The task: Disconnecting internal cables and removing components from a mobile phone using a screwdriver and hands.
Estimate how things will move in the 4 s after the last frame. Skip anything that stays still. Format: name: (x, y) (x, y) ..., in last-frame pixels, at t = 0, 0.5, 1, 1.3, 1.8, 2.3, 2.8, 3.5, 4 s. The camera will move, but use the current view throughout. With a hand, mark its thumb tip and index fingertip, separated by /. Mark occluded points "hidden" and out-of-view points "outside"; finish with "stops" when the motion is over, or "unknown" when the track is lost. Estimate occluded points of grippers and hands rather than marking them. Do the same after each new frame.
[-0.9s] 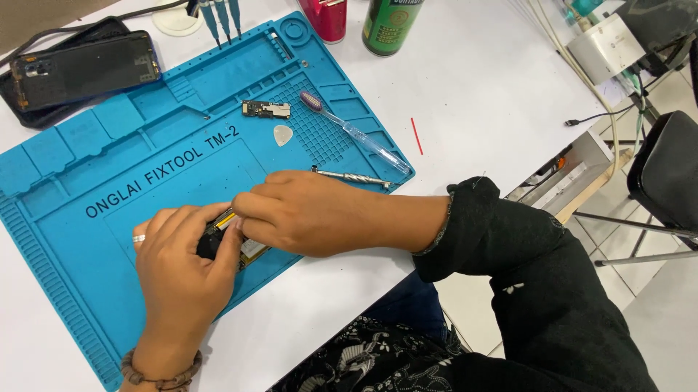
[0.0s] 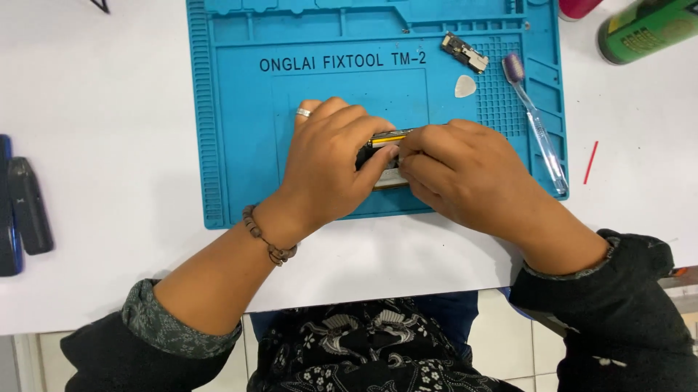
right hand: (407, 160)/(415, 167) (407, 163)/(415, 170) (407, 162)/(416, 172) (407, 164)/(415, 173) (406, 164)/(416, 175) (408, 166)/(417, 179) (408, 170)/(420, 183) (410, 174)/(423, 187) (411, 177)/(422, 188)

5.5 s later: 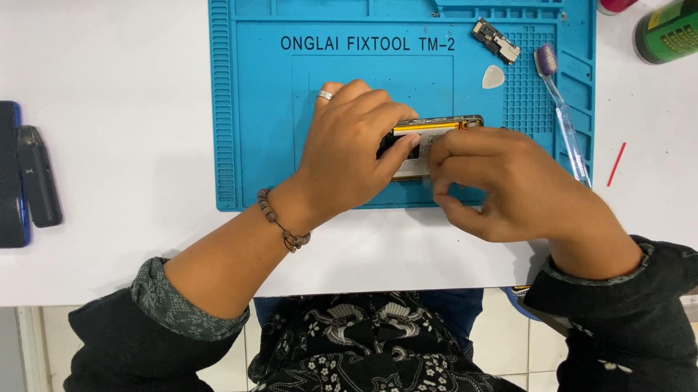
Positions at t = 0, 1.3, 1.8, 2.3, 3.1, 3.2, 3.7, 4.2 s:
opened smartphone with exposed battery: (414, 149) (413, 148) (430, 119) (416, 112) (423, 134) (424, 135) (433, 135) (437, 135)
left hand: (416, 133)/(411, 123) (413, 147)/(409, 127) (419, 128)/(397, 120) (423, 135)/(404, 94) (431, 157)/(420, 96) (430, 158)/(420, 97) (434, 162)/(422, 99) (434, 163)/(424, 107)
right hand: (441, 193)/(443, 202) (623, 11)/(603, 41) (591, 65)/(615, 48) (480, 123)/(490, 111) (451, 135)/(454, 131) (451, 136)/(455, 132) (469, 136)/(483, 109) (452, 141)/(465, 139)

